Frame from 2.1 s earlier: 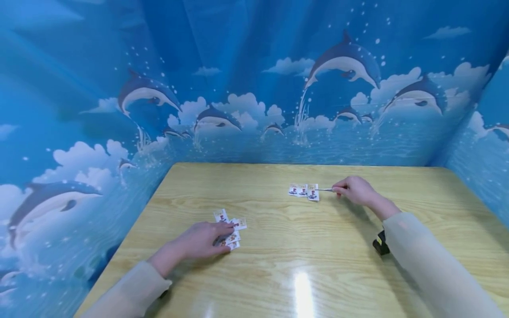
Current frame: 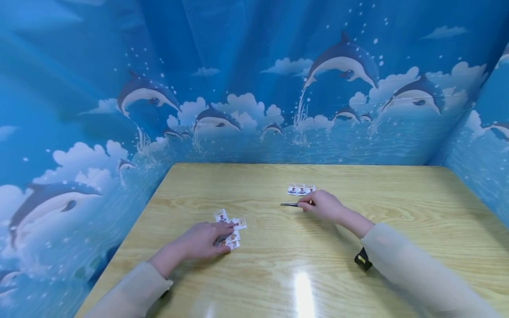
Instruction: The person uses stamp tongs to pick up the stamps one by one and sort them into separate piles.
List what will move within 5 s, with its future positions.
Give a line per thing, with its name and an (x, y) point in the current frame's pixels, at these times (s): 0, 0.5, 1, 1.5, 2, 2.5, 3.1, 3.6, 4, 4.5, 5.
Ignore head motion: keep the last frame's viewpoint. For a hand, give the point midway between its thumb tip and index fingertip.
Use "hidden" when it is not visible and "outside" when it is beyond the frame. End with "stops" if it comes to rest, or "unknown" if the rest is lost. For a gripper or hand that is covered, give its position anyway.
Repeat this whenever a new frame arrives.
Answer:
metal stamp tongs: (293, 205) (268, 216) (258, 220) (256, 222) (258, 220) (277, 220) (287, 226) (285, 221) (280, 218) (278, 217) (285, 222)
white stamp with red and blue figure: (239, 223) (239, 223) (239, 223) (239, 223) (240, 221) (257, 225) (268, 233) stops
right hand: (298, 206) (272, 219) (263, 223) (259, 224) (261, 220) (284, 221) (293, 227) (290, 221) (285, 218) (282, 218) (290, 223)

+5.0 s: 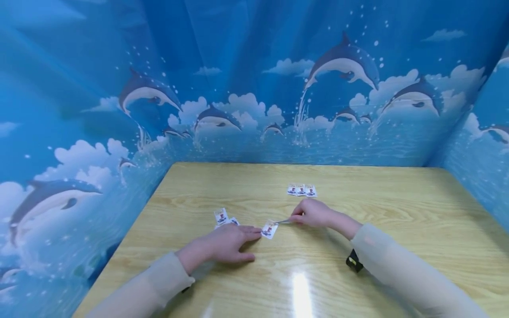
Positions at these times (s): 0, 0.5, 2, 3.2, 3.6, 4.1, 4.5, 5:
metal stamp tongs: (285, 222) (278, 217) (290, 215) (331, 202) (336, 196) (333, 191) stops
white stamp with red and blue figure: (270, 230) (267, 227) (275, 223) (316, 206) (322, 200) (320, 196) stops
left hand: (258, 246) (258, 247) (233, 231) (215, 256) stops
right hand: (290, 222) (283, 219) (295, 218) (338, 205) (342, 198) (337, 191) stops

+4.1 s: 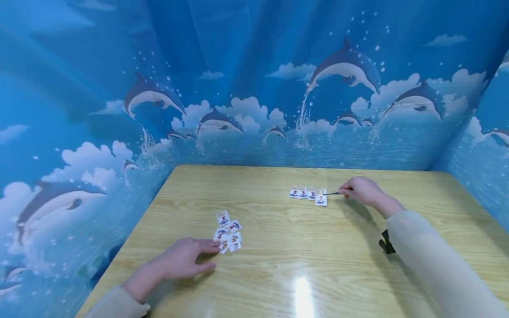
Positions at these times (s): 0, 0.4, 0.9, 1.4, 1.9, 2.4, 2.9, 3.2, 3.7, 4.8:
metal stamp tongs: (335, 193) (333, 195) (335, 195) (285, 220) (249, 231) (239, 235) (237, 233) stops
right hand: (339, 194) (338, 195) (337, 197) (290, 222) (254, 232) (243, 234) stops

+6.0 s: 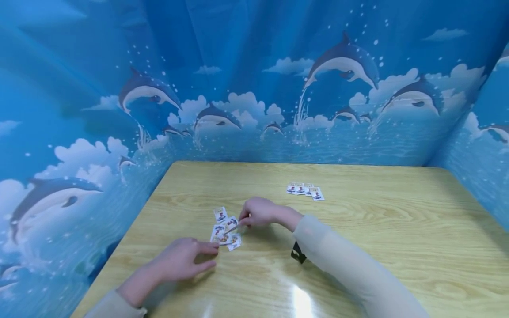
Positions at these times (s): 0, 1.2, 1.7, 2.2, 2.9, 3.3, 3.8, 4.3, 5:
metal stamp tongs: (235, 229) (308, 203) (355, 203) (362, 198) (371, 192) (372, 192) (381, 199) (353, 202) (311, 206)
white stamp with orange figure: (225, 239) (295, 209) (342, 208) (350, 204) (362, 197) (362, 196) (363, 200) stops
left hand: (217, 258) (227, 256) (228, 256) unknown
right hand: (240, 227) (318, 207) (361, 204) unknown

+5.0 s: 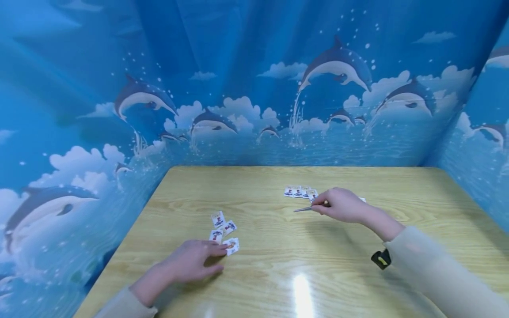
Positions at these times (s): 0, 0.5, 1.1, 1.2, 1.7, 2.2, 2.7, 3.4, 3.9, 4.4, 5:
metal stamp tongs: (307, 208) (269, 220) (249, 232) (249, 231) stops
right hand: (311, 210) (274, 221) (255, 232) (253, 232) (250, 231) (246, 231) (245, 226) (247, 227) stops

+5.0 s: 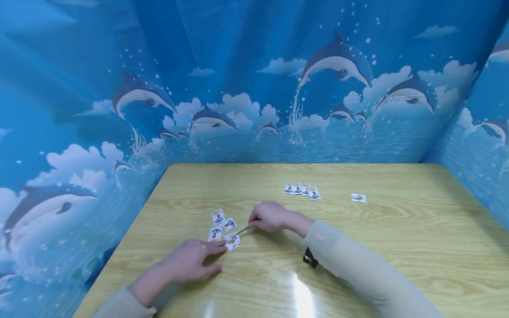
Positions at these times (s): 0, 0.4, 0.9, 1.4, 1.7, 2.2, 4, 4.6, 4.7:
metal stamp tongs: (244, 230) (254, 220) (281, 207) (326, 195) (357, 194) (386, 195) (391, 194) (339, 195) (329, 195)
white stamp with orange figure: (231, 239) (241, 228) (264, 215) (307, 200) (338, 197) (368, 199) (367, 202) hidden hidden
right hand: (249, 227) (260, 218) (287, 207) (332, 196) (363, 195) (392, 194) (395, 194) (344, 195) (335, 196)

